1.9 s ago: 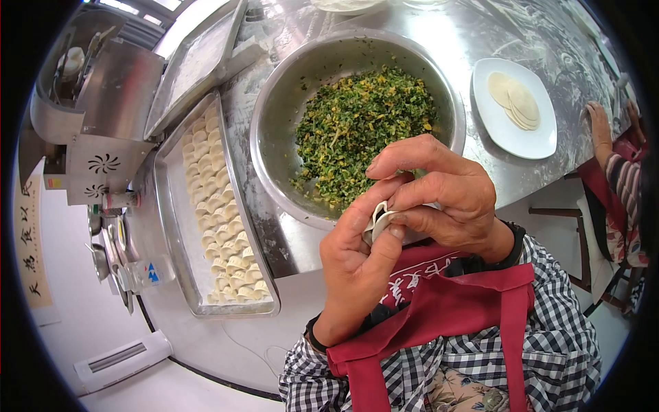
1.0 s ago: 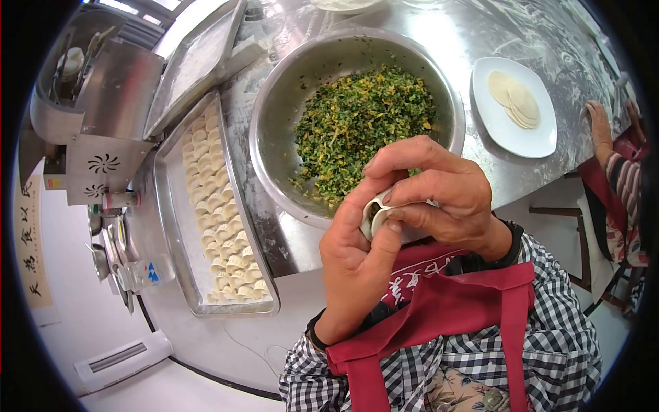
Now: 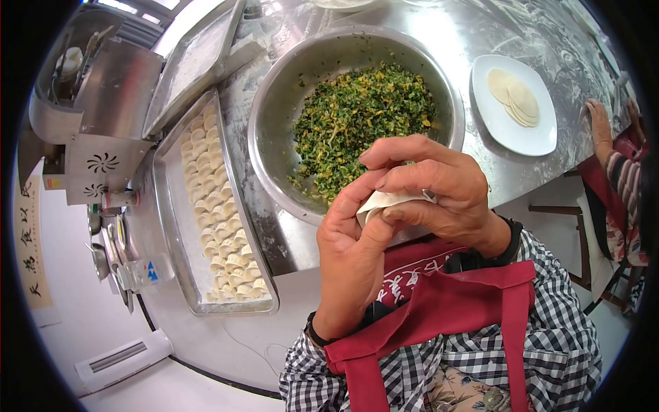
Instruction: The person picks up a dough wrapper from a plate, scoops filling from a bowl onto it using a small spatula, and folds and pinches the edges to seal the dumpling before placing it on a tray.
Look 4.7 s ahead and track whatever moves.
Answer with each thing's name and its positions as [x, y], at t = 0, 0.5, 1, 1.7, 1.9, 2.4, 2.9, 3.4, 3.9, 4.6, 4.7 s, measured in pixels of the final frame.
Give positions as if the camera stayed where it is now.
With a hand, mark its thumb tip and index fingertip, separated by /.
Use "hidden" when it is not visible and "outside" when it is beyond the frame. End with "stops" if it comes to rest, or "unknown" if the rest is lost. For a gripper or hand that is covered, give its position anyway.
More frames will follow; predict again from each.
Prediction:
white dumpling: [386, 205] [383, 214] [382, 216] [378, 200] [380, 210] [382, 208] [376, 202] [376, 195] [378, 195] [382, 202] [384, 198]
left hand: [390, 213]/[375, 171] [398, 221]/[382, 170] [396, 221]/[387, 166] [394, 207]/[377, 166] [400, 211]/[378, 164] [393, 215]/[374, 162] [390, 204]/[376, 168] [382, 200]/[373, 166] [387, 203]/[373, 164] [392, 213]/[376, 162] [392, 209]/[381, 165]
right hand: [388, 210]/[389, 188] [392, 223]/[396, 198] [392, 214]/[396, 202] [389, 203]/[389, 189] [390, 205]/[393, 192] [391, 208]/[392, 194] [388, 205]/[385, 192] [390, 206]/[388, 191] [388, 198]/[391, 188] [393, 204]/[393, 194] [394, 199]/[395, 191]

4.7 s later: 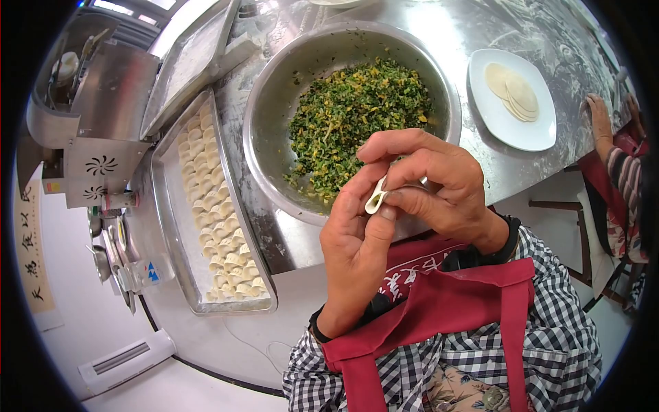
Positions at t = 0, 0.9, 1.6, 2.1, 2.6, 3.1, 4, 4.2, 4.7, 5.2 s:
white dumpling: [378, 197] [375, 195] [379, 197] [391, 201] [393, 201] [395, 197] [389, 197] [401, 195] [399, 204] [403, 202]
left hand: [386, 207]/[374, 163] [380, 202]/[373, 160] [363, 200]/[380, 163] [365, 205]/[382, 175] [365, 204]/[384, 171] [396, 212]/[390, 169] [374, 206]/[379, 169] [361, 207]/[386, 173] [335, 207]/[387, 181] [343, 204]/[392, 179]
right hand: [387, 198]/[387, 190] [385, 195]/[382, 184] [389, 199]/[386, 186] [387, 206]/[374, 193] [388, 208]/[376, 196] [390, 203]/[385, 199] [395, 200]/[393, 193] [391, 204]/[383, 194] [389, 218]/[376, 206] [390, 224]/[385, 216]

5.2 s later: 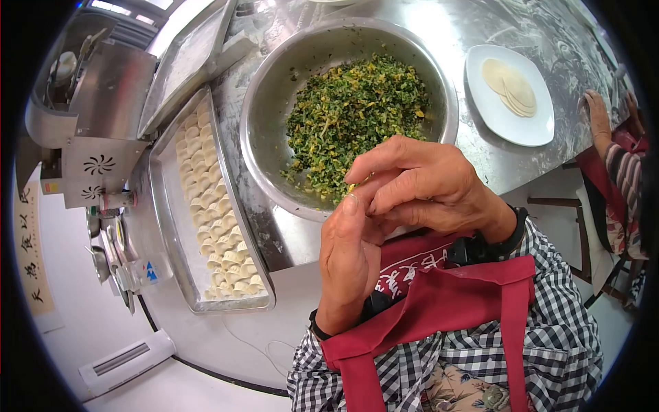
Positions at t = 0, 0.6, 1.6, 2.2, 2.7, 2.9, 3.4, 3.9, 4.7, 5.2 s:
white dumpling: [400, 196] [404, 194] [398, 201] [383, 211] [386, 199] [384, 199] [377, 210] [375, 208] [376, 202] [374, 199]
left hand: [340, 198]/[389, 173] [351, 194]/[389, 168] [354, 197]/[392, 170] [345, 193]/[382, 165] [342, 189]/[382, 161] [344, 187]/[383, 159] [337, 183]/[367, 161] [330, 183]/[358, 154] [334, 181]/[360, 156] [336, 183]/[363, 163]
right hand: [387, 217]/[382, 209] [386, 205]/[388, 201] [386, 214]/[392, 205] [389, 225]/[380, 204] [388, 221]/[386, 209] [387, 217]/[385, 201] [382, 215]/[374, 192] [378, 230]/[362, 185] [374, 215]/[361, 170] [373, 220]/[364, 179]

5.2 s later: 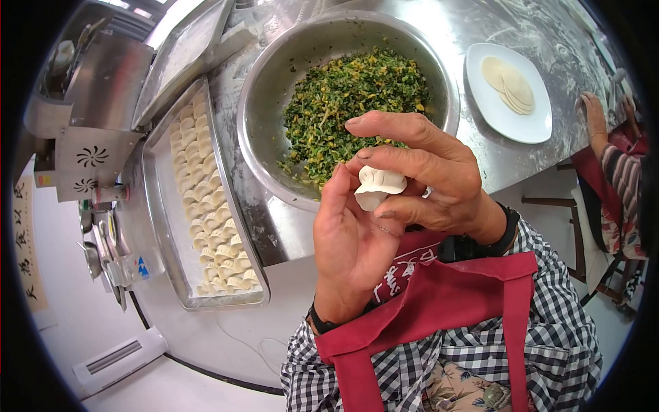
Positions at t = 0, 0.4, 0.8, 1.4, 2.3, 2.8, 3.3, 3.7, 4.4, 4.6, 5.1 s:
white dumpling: [379, 186] [374, 196] [381, 196] [394, 203] hidden hidden [422, 236] [424, 233] [416, 231] [416, 225] [409, 226]
left hand: [339, 170]/[367, 149] [341, 171]/[370, 147] [333, 176]/[368, 148] [335, 176]/[380, 148] [362, 195]/[407, 170] [370, 201]/[425, 175] [380, 204]/[435, 188] [387, 201]/[437, 188] [379, 197]/[437, 187] [375, 195]/[431, 180] [357, 192]/[420, 184]
right hand: [377, 208]/[369, 164] [372, 201]/[367, 182] [385, 211]/[372, 187] [391, 212]/[389, 196] [416, 235]/[433, 226] [429, 255]/[422, 241] [424, 250]/[418, 241] [427, 243]/[421, 233] [428, 250]/[413, 233] [423, 241]/[417, 226] [419, 236]/[413, 214]

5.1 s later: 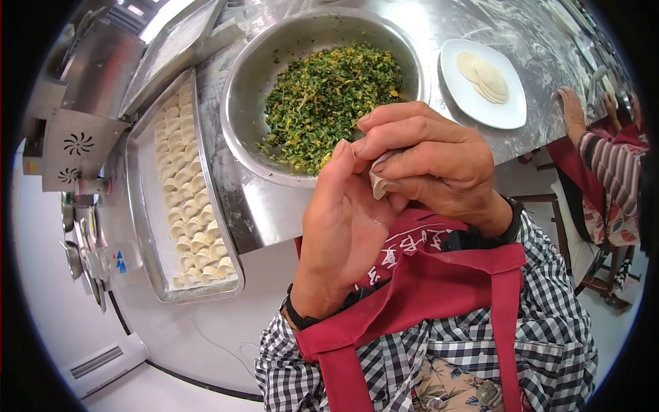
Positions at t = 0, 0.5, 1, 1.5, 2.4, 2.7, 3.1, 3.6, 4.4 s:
white dumpling: [379, 181] [380, 184] [380, 181] [387, 168] [387, 173] [393, 180] [396, 182] [366, 185] [311, 190]
left hand: [327, 149]/[388, 137] [330, 144]/[380, 129] [331, 146]/[368, 133] [336, 148]/[377, 131] [331, 144]/[383, 130] [341, 147]/[395, 134] [360, 148]/[417, 143] [374, 150]/[414, 137] [292, 185]/[322, 152]
right hand: [390, 195]/[382, 167] [387, 195]/[377, 155] [384, 199]/[371, 150] [382, 188]/[378, 131] [388, 184]/[373, 153] [391, 189]/[383, 172] [401, 204]/[395, 191] [405, 212]/[407, 202] [414, 180]/[393, 140]

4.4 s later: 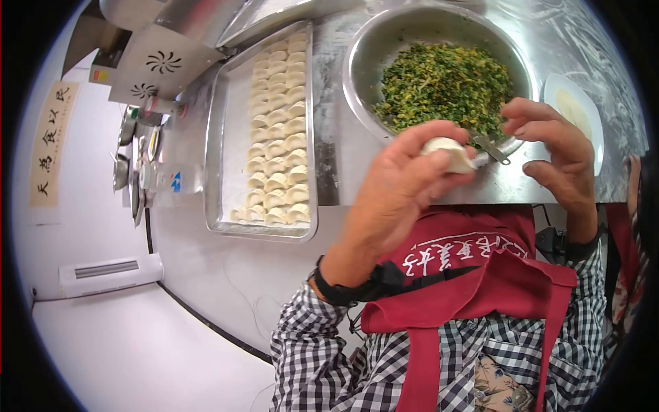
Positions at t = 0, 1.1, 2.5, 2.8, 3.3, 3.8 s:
white dumpling: [449, 156] [243, 199] hidden hidden hidden hidden
left hand: [443, 143]/[461, 129] [234, 201]/[240, 192] unknown
right hand: [524, 178]/[520, 139] [523, 163]/[518, 153] [621, 288]/[621, 275] [634, 256]/[635, 247] [628, 201]/[631, 193] [627, 239]/[627, 232]

